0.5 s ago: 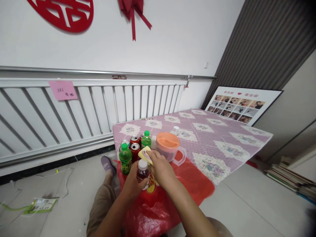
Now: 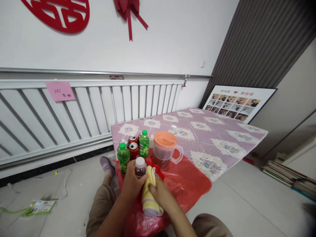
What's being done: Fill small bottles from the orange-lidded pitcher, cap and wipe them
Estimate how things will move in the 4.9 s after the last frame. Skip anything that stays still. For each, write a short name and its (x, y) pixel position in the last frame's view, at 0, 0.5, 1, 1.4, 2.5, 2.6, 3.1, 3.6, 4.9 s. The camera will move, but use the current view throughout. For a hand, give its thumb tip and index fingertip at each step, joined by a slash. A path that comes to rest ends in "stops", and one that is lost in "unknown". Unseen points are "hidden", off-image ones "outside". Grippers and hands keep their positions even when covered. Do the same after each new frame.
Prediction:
yellow cloth: (150, 192) (149, 193) (150, 193) (150, 192) (149, 185) (148, 183) (148, 184) (154, 191) (174, 178)
right hand: (152, 184)/(150, 170) (150, 185)/(150, 171) (151, 184)/(152, 170) (151, 185)/(152, 169) (150, 179)/(156, 163) (151, 177)/(157, 162) (150, 178)/(155, 163) (155, 183)/(156, 168) (172, 184)/(173, 172)

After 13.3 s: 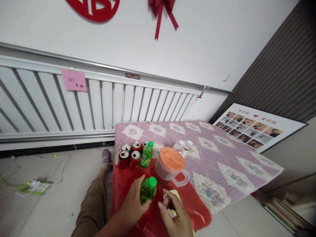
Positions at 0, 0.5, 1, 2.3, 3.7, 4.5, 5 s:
green bottle cap: (153, 182) (151, 181) (151, 180) (152, 181) (153, 180) (164, 222) (166, 224)
right hand: (160, 202)/(161, 191) (148, 181)/(150, 180) (151, 184)/(147, 174) (152, 184)/(153, 169) (153, 184)/(150, 172) (164, 224)/(158, 213) (162, 230)/(157, 217)

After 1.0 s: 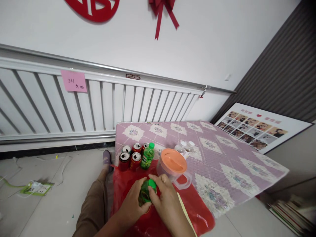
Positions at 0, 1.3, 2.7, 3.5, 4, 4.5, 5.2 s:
green bottle cap: (152, 184) (152, 184) (153, 183) (165, 226) stops
left hand: (147, 203)/(147, 179) (146, 203)/(146, 180) (146, 202)/(146, 179) (145, 198)/(143, 174) (145, 199)/(142, 174) (139, 190)/(135, 175) (137, 165)/(135, 182)
right hand: (152, 187)/(148, 177) (153, 187)/(154, 172) (154, 187)/(151, 175) (166, 228)/(159, 217) (164, 234)/(158, 220) (176, 209)/(176, 224) (175, 171)/(169, 188)

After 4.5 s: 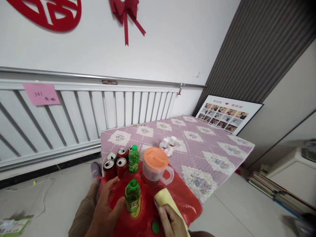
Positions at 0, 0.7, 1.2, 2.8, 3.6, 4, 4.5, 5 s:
green plastic bottle: (133, 197) (133, 197) (133, 197) (134, 192) (134, 192) stops
clear pitcher with orange lid: (155, 165) (155, 165) (155, 165) (154, 164) (163, 174) (161, 190) (156, 191) (152, 190)
left hand: (122, 195)/(118, 180) (115, 170)/(115, 188) (118, 169)/(117, 186) (136, 200)/(133, 178) stops
right hand: (158, 204)/(161, 219) (153, 167)/(149, 185) (152, 166)/(149, 185) (168, 164)/(165, 171) (186, 160)/(193, 176) (183, 171)/(194, 186) (176, 169)/(184, 185) (169, 168)/(177, 180)

